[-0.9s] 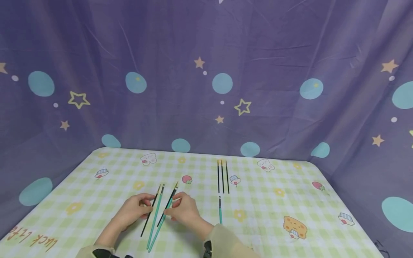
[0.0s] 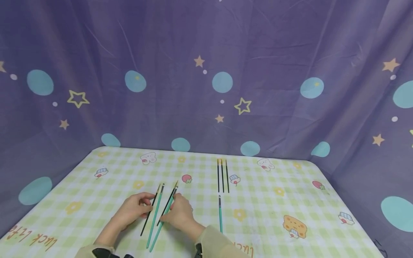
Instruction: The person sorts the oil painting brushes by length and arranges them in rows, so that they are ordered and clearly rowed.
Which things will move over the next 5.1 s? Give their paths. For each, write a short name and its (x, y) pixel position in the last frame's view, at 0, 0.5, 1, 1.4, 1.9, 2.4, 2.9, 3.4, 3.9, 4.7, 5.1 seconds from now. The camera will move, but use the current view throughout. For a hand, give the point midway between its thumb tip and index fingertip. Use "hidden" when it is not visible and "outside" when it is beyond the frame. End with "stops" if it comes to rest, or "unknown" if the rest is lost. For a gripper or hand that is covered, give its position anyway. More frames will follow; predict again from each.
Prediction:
long teal-handled paintbrush: (163, 220) (168, 217) (168, 217) (169, 217) (175, 220) (187, 221) (201, 222) (217, 224) (228, 226) stops
right hand: (162, 208) (166, 205) (163, 208) (164, 208) (170, 209) (182, 210) (197, 212) (212, 215) (221, 220) stops

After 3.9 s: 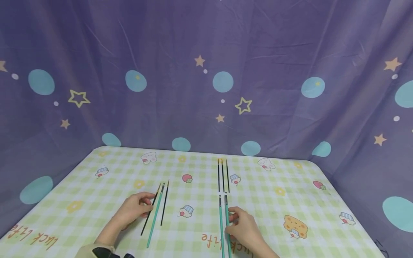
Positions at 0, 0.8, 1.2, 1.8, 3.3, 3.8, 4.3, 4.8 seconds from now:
right hand: (222, 220) (222, 222) (222, 221) (208, 215) (160, 205) (164, 206) stops

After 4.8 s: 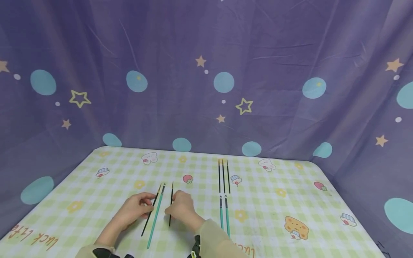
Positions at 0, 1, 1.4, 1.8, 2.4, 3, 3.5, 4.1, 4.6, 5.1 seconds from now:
short thin black paintbrush: (171, 204) (179, 195) (191, 184) (208, 175) (228, 173) (234, 175) stops
right hand: (165, 207) (173, 195) (186, 185) (203, 177) (223, 174) (230, 178) (230, 178) (221, 178) (199, 187) (173, 200)

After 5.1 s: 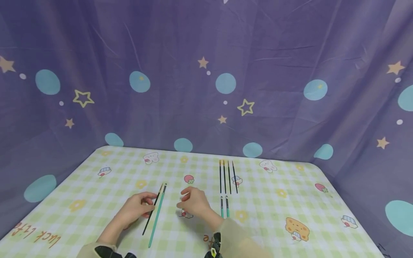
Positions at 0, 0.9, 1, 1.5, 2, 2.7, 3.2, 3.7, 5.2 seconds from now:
long teal-handled paintbrush: (157, 215) (157, 215) (158, 215) (163, 216) (166, 217) (179, 218) (196, 220) (219, 221) (236, 227)
short thin black paintbrush: (152, 209) (152, 209) (152, 209) (152, 209) (152, 209) (152, 209) (152, 209) (153, 209) (178, 194)
left hand: (152, 201) (152, 201) (152, 201) (152, 201) (151, 202) (152, 202) (152, 202) (152, 202) (176, 187)
right hand: (174, 200) (154, 209) (155, 209) (157, 214) (160, 211) (174, 210) (191, 212) (213, 213) (231, 222)

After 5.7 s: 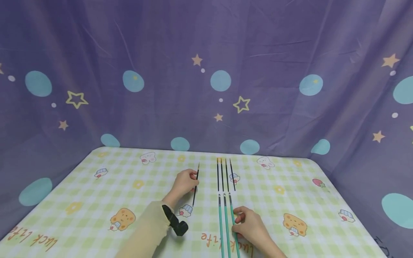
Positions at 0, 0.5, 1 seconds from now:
short thin black paintbrush: (196, 185) (208, 178) (211, 174)
left hand: (192, 178) (204, 173) (207, 169)

